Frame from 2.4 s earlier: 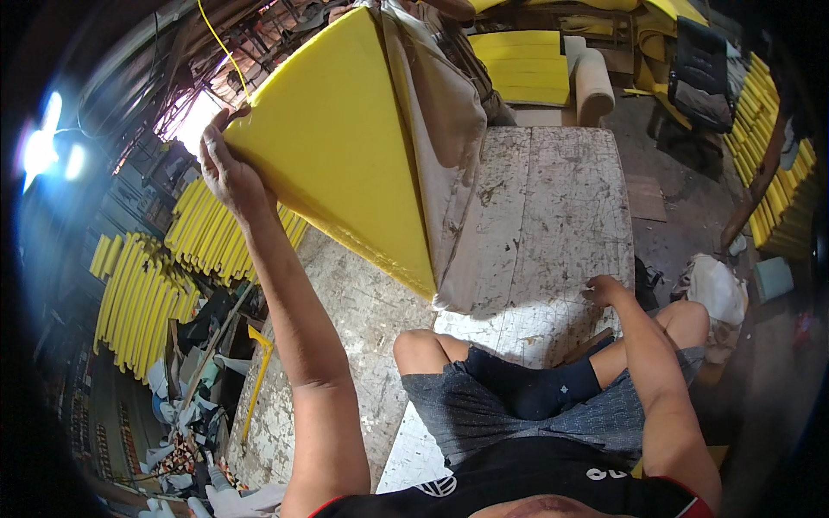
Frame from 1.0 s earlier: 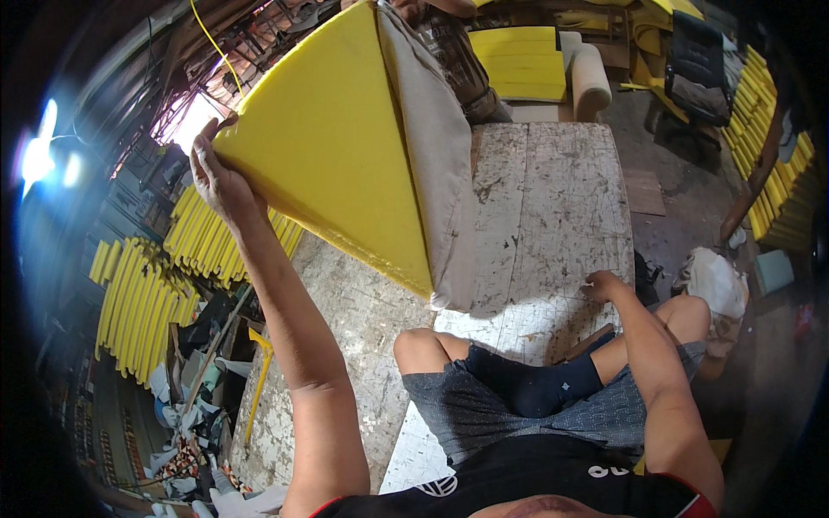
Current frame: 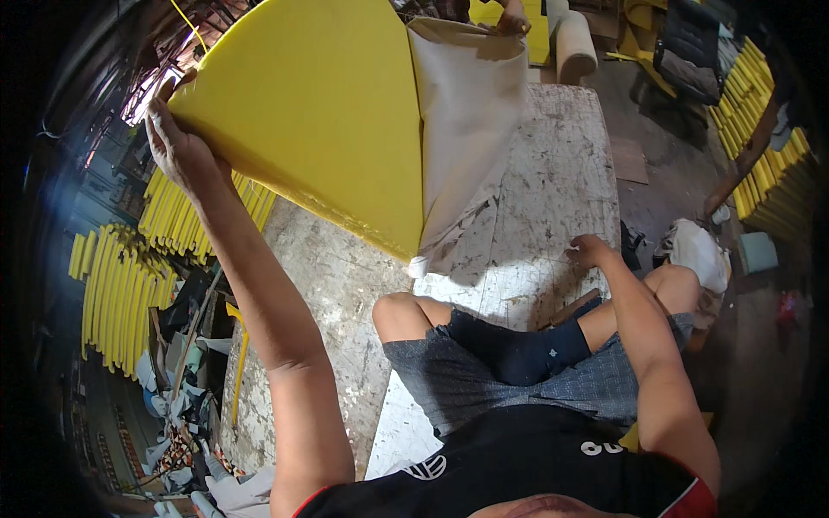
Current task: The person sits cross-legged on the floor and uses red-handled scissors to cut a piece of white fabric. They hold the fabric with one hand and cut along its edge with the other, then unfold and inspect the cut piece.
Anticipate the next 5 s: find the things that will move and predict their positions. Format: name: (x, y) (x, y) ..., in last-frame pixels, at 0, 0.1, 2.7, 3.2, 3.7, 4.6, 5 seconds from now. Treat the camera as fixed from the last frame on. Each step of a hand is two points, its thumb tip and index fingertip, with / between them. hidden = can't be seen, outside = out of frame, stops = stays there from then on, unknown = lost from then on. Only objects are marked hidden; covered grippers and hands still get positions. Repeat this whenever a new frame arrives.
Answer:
yellow foam-padded panel with grey-green back: (324, 110) (327, 111) hidden hidden (563, 102) (601, 158) (584, 185)
white fabric cover: (469, 117) (469, 117) (477, 206) (460, 195) (469, 180) (484, 179) (470, 205)
left hand: (152, 108)/(177, 81) (151, 95)/(180, 66) (418, 239)/(425, 243) (461, 252)/(458, 257) (473, 259)/(475, 254) (494, 270)/(475, 257) (478, 269)/(465, 269)

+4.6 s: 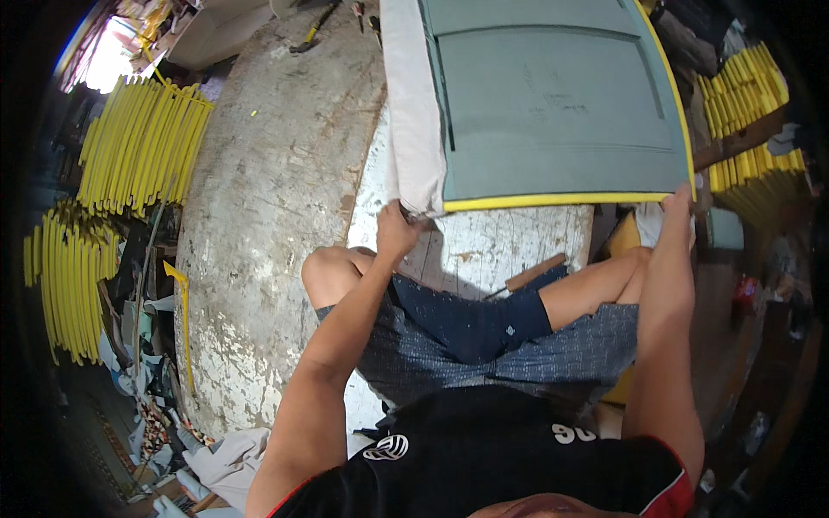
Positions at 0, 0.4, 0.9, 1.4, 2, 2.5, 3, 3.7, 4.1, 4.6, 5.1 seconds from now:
yellow foam-padded panel with grey-green back: (551, 97) (529, 125) (520, 129) (520, 138) (516, 147) stops
white fabric cover: (412, 110) (399, 141) (378, 140) (376, 138) (371, 132) (369, 135) (366, 142) (364, 148) (363, 143) (348, 138) (309, 159)
wooden-handled staple remover: (534, 272) (534, 272) (534, 272) (534, 272) (512, 278) (495, 220) (463, 173) (451, 164) (450, 179) (448, 238) (443, 241)
left hand: (423, 221)/(400, 206) (404, 220)/(388, 220) (376, 206)/(370, 206) (353, 188)/(341, 187) (423, 163)/(408, 160) (420, 156)/(408, 160) (417, 154)/(410, 160) (420, 154)/(411, 161) (402, 154)/(396, 166) (346, 175)/(340, 186) (249, 200)/(226, 209)
right hand: (682, 172)/(675, 172) (616, 160)/(634, 160) (450, 186)/(449, 142) (458, 184)/(448, 155) (499, 290)/(499, 276) (478, 205)/(480, 193) (455, 169)/(455, 156) (444, 160)/(446, 143) (445, 177)/(448, 168) (454, 250)/(453, 231) (451, 247)/(452, 233)

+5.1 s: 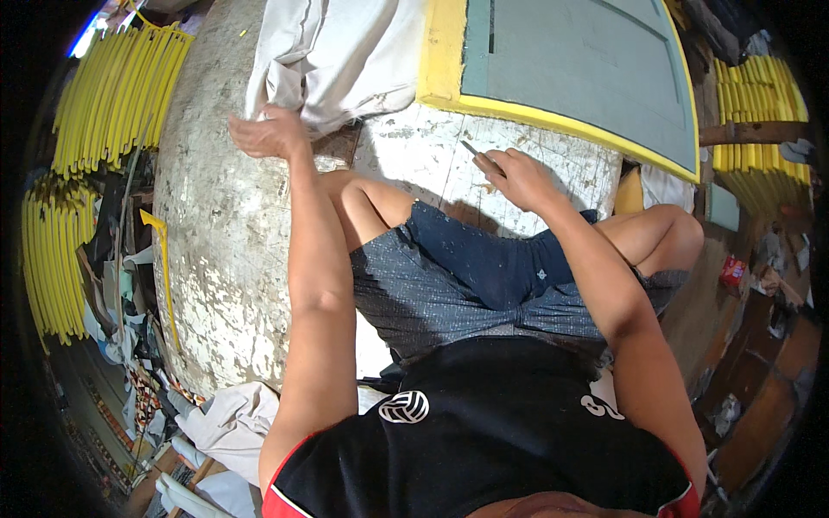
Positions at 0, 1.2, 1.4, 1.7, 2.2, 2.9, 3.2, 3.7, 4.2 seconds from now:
yellow foam-padded panel with grey-green back: (570, 62) (580, 55) (581, 55) (583, 55) (588, 61) (590, 62) (590, 62) (588, 67) (595, 73)
white fabric cover: (339, 58) (367, 26) stops
wooden-handled staple remover: (488, 164) (495, 190) stops
left hand: (261, 105)/(232, 116) (430, 46)/(433, 43) (431, 43)/(429, 42) (551, 163)/(553, 155) (454, 51)/(467, 27) (453, 55)/(455, 54) (532, 134)/(536, 124) (456, 53)/(462, 45) (484, 65)/(487, 61)
right hand: (493, 173)/(494, 158) (577, 126)/(583, 114) (577, 125)/(583, 112) (577, 125)/(582, 111) (574, 127)/(580, 114) (573, 127)/(578, 113) (573, 128)/(578, 114) (574, 127)/(579, 116) (570, 124)/(576, 109)

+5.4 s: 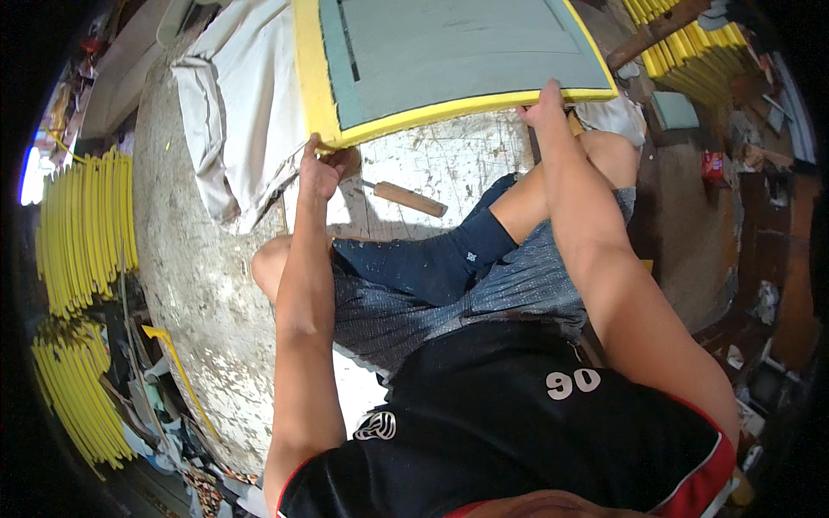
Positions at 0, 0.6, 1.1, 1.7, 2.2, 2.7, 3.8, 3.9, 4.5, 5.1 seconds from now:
yellow foam-padded panel with grey-green back: (447, 49) (504, 27) (590, 26) (548, 19) (484, 26) (425, 50) stops
white fabric cover: (244, 114) (244, 114) (244, 114) (244, 114) (240, 126) (238, 122) (275, 84) (273, 82) (309, 104) (303, 130)
left hand: (313, 134)/(328, 137) (245, 123)/(280, 109) (382, 85)/(385, 74) (412, 51)/(420, 46) (324, 159)/(316, 160) (253, 186)/(253, 185) (287, 111)/(286, 113) (286, 114)/(286, 115) (309, 148)/(330, 160) (340, 166)/(344, 176)
right hand: (553, 77)/(536, 80) (588, 56)/(554, 50) (592, 40)/(564, 33) (591, 43)/(565, 34) (582, 56)/(554, 59) (556, 73)/(535, 82) (471, 65)/(479, 53) (456, 71)/(463, 56) (382, 140)/(361, 145) (379, 152)/(365, 147)

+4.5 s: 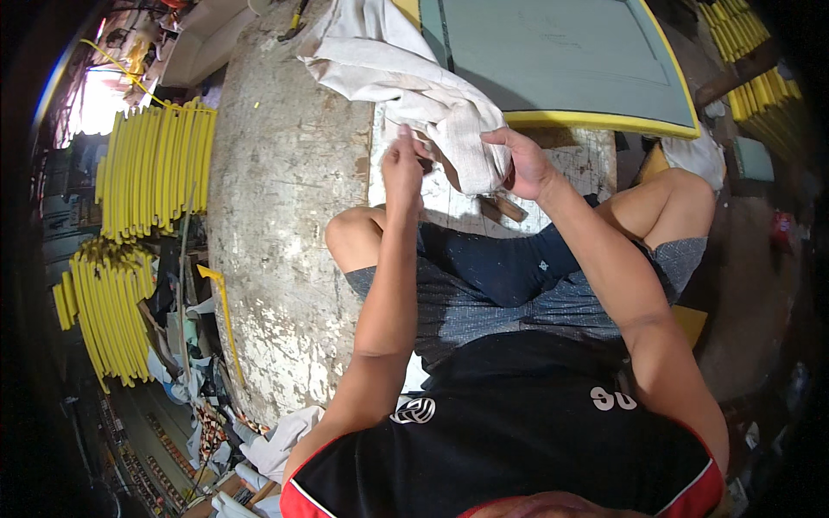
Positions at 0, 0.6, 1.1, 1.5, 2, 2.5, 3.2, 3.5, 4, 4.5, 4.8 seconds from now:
yellow foam-padded panel with grey-green back: (551, 54) (551, 54) (551, 54) (551, 54) (551, 54) (551, 54) (551, 54) (551, 54) (558, 36) stops
white fabric cover: (414, 88) (412, 107) (413, 107) (408, 108) (414, 97) (408, 102) (381, 127) (361, 106) (415, 95) (377, 103) (339, 99)
left hand: (405, 129)/(423, 145) (433, 153)/(436, 163) (439, 155)/(443, 155) (449, 158)/(450, 139) (446, 159)/(448, 141) (452, 159)/(456, 142) (307, 117)/(305, 112) (261, 114)/(261, 96) (448, 146)/(414, 114) (323, 130)/(325, 127) (259, 155)/(263, 149)
right hand: (479, 135)/(457, 136) (473, 147)/(460, 139) (475, 148)/(460, 138) (467, 149)/(457, 137) (464, 151)/(456, 138) (484, 120)/(480, 116) (418, 278)/(411, 260) (440, 171)/(438, 134) (501, 125)/(502, 128) (553, 101)/(542, 112) (570, 96)/(562, 101)

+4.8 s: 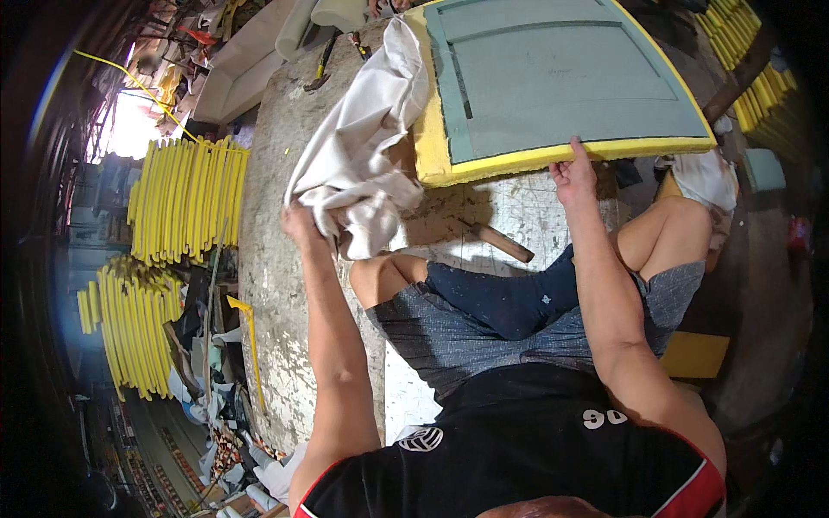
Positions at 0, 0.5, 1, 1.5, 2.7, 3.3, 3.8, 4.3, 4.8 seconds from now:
white fabric cover: (363, 149) (297, 248) (336, 236) (385, 185) (439, 250) (450, 185) (474, 223) (478, 227) (477, 232)
left hand: (290, 199)/(293, 194) (202, 271)/(204, 257) (277, 275)/(263, 248) (332, 211)/(338, 194) (445, 281)/(436, 275) (393, 216)/(392, 217) (450, 196)/(447, 175) (411, 166)/(424, 168) (408, 161)/(413, 158)
right hand: (571, 137)/(565, 143) (552, 151)/(549, 159) (416, 251)/(400, 220) (421, 95)/(405, 84) (458, 217)/(472, 180) (437, 35)/(429, 17) (525, 118)/(493, 91) (523, 137)/(508, 119) (512, 173)/(490, 164)

